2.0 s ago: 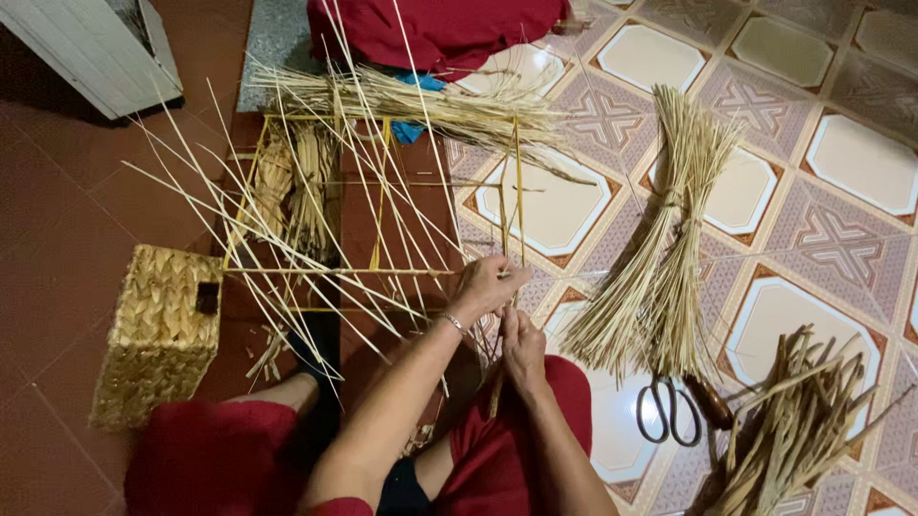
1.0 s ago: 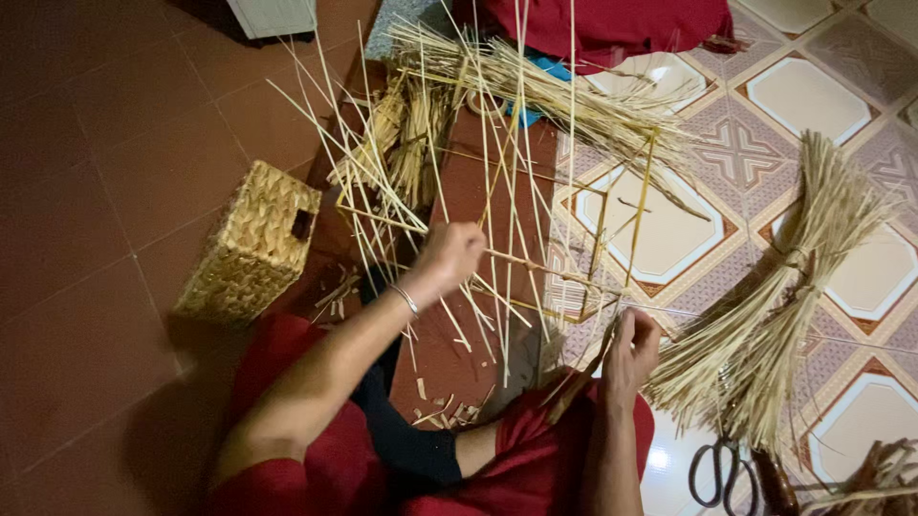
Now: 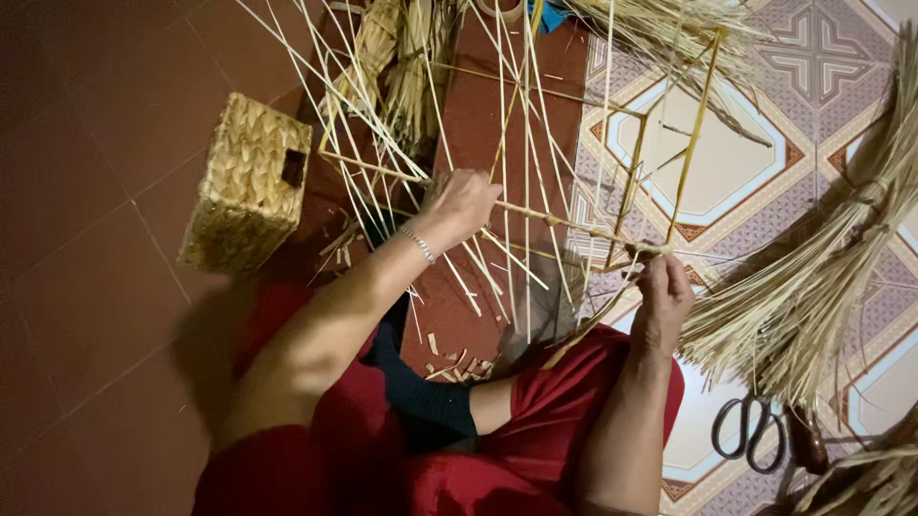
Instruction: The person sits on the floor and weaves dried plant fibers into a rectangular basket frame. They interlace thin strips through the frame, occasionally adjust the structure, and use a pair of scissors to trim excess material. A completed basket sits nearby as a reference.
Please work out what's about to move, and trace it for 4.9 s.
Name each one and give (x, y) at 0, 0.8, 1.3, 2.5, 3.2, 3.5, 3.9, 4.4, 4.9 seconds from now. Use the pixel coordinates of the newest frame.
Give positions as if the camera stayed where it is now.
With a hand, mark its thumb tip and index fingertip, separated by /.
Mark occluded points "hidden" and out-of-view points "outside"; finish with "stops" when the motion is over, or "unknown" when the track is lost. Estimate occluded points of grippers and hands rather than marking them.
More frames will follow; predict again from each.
rectangular wire basket frame with thin reeds: (514, 136) (540, 137) (535, 131) stops
left hand: (488, 195)/(477, 212) (466, 199)/(440, 219) (452, 209)/(450, 214) (468, 224)/(463, 218) (469, 213)/(465, 215) (473, 232)/(466, 221) (489, 209)/(488, 204) (483, 208)/(484, 211) (482, 212)/(474, 205)
right hand: (660, 256)/(650, 251) (692, 252)/(681, 250) stops

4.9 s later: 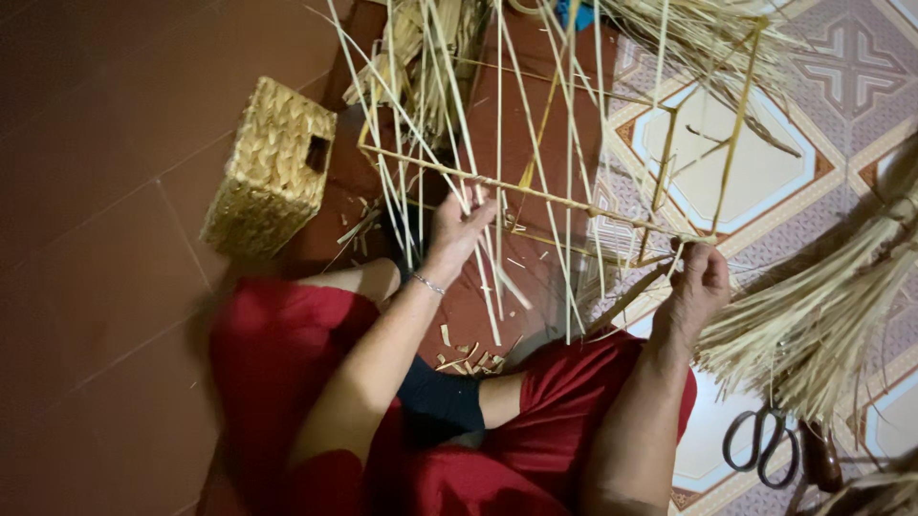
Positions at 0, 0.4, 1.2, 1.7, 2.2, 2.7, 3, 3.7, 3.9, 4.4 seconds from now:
left hand: (495, 205)/(487, 198) (391, 262)/(400, 254) (426, 263)/(420, 268) (424, 273)/(417, 273) (535, 275)/(532, 268) (544, 274)/(530, 282) (536, 261)/(525, 262) (535, 267)/(537, 258) (557, 273)/(557, 273) (630, 270)/(690, 241)
right hand: (704, 247)/(695, 247) (705, 245)/(693, 246) (696, 245)/(684, 247) (692, 243)/(681, 245) (685, 249)/(697, 238) (684, 252)/(690, 246) (702, 266)/(708, 253) (671, 291)/(678, 278) (675, 292)/(677, 281) (673, 278)/(654, 280)

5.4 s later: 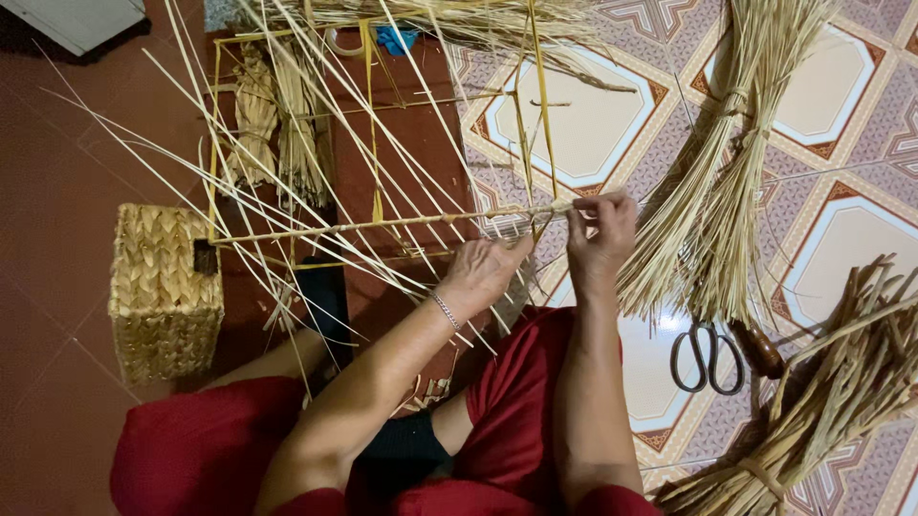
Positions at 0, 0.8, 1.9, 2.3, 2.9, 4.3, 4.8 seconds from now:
rectangular wire basket frame with thin reeds: (380, 146) (378, 144) (375, 146) (379, 144) (381, 151) (379, 147) (369, 161)
left hand: (500, 256)/(527, 236) (476, 293)/(480, 280) (517, 264)/(515, 269) (517, 276)/(522, 274) (504, 266)/(486, 244) (505, 351)/(509, 332) (394, 347)/(400, 333)
right hand: (571, 208)/(579, 204) (551, 214)/(548, 200) (540, 224)/(555, 208) (536, 231)/(550, 224) (526, 240)/(532, 234) (526, 246)/(534, 236) (536, 249)/(540, 251)

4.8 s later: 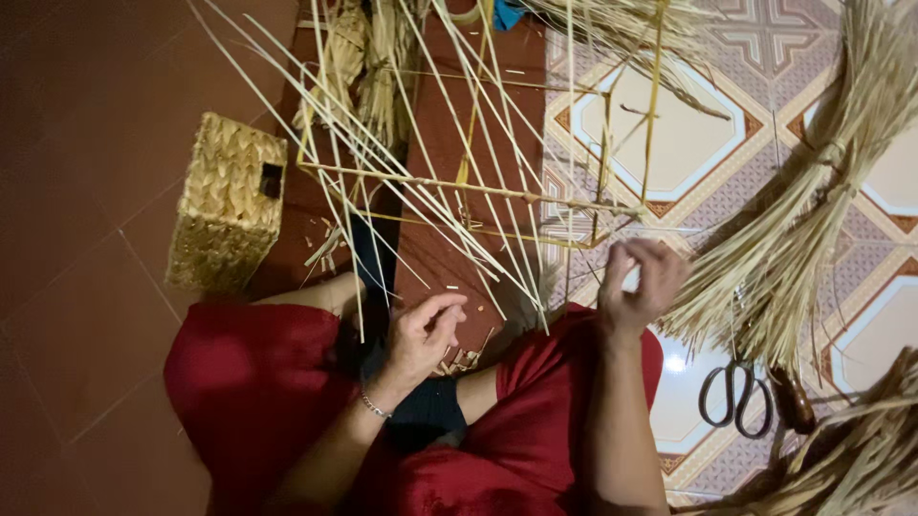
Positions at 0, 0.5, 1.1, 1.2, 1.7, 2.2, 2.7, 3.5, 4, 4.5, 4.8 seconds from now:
rectangular wire basket frame with thin reeds: (476, 122) (470, 132) (493, 133) (495, 131) (497, 133) (496, 131) (491, 127) (481, 133) stops
left hand: (457, 309)/(465, 297) (339, 248)/(322, 226) (385, 210)/(387, 211) (383, 213)/(387, 214) (393, 229)/(395, 223) (393, 222)/(403, 221) (406, 221)/(405, 225) stops
right hand: (619, 245)/(624, 248) (469, 273)/(466, 257) (447, 282)/(448, 283) (449, 280)/(450, 285) (444, 281)/(448, 286) (440, 282)/(439, 286) (444, 283)/(443, 280) (478, 245)/(464, 250) (480, 246)/(480, 248) (486, 248)/(485, 250) (455, 273)/(453, 275)

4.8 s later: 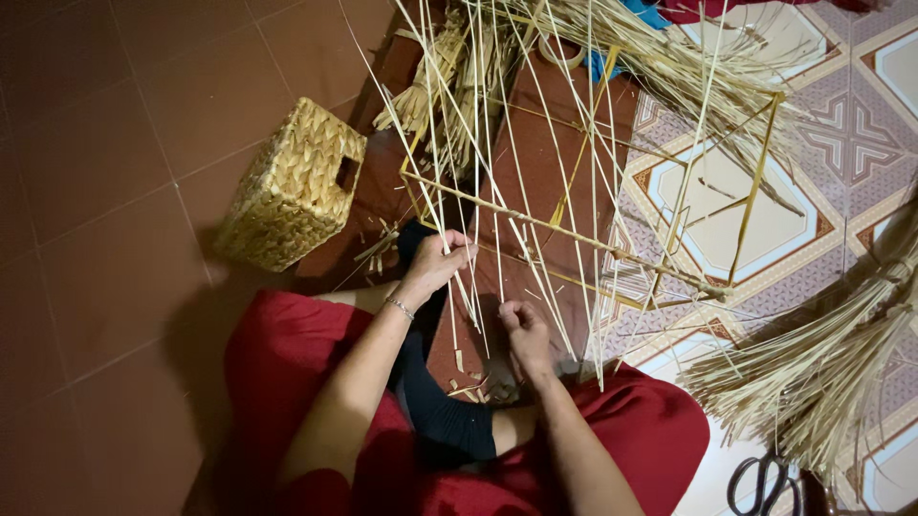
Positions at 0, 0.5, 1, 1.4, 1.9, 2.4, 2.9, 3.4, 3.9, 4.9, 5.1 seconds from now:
rectangular wire basket frame with thin reeds: (577, 183) (569, 174) (573, 167) (587, 177) (623, 191) (624, 206) (694, 167) stops
left hand: (476, 249)/(472, 250) (467, 246)/(453, 220) (445, 234)/(427, 203) (423, 179)/(395, 158) (465, 209)/(453, 187) (422, 212)/(429, 207) (518, 168)/(488, 154) (524, 171)/(503, 140) (574, 226)/(564, 194) (560, 306)/(567, 287) (655, 410)/(673, 384)
right hand: (505, 306)/(502, 307) (494, 318)/(499, 303) (526, 374)/(539, 353) (675, 324)/(737, 317) (694, 310)/(705, 299) (715, 352)/(722, 340) (764, 428)/(771, 432) (738, 439)/(746, 437) (710, 329)/(732, 322) outside/(803, 490) (815, 469)/(802, 415)

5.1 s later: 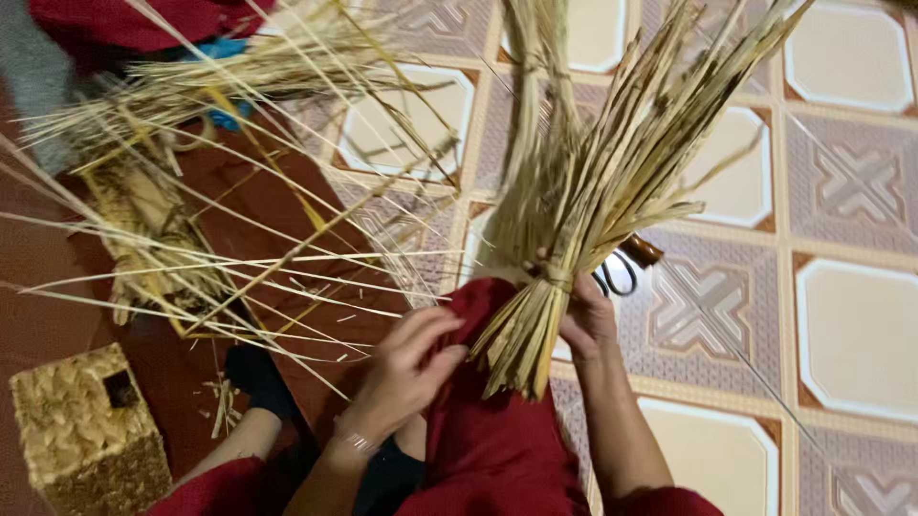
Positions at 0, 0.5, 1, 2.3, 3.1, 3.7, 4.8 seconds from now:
tied bundle of wide dried leaves: (602, 201) (525, 215) (510, 205) (734, 303) hidden hidden hidden
single wide dried leaf strip: hidden hidden hidden (334, 235) (395, 325) (279, 257) (217, 286)
left hand: (459, 355)/(454, 323) (475, 353)/(458, 303) (474, 287)/(463, 273) (349, 255)/(338, 210) (309, 392)/(310, 381) (174, 290)/(168, 287) (152, 297)/(128, 291)
right hand: (582, 277)/(556, 246) (502, 260)/(492, 239) (483, 285)/(469, 262) (716, 303)/(713, 297) (388, 332)/(376, 321) (215, 280)/(219, 265) (191, 306)/(186, 293)

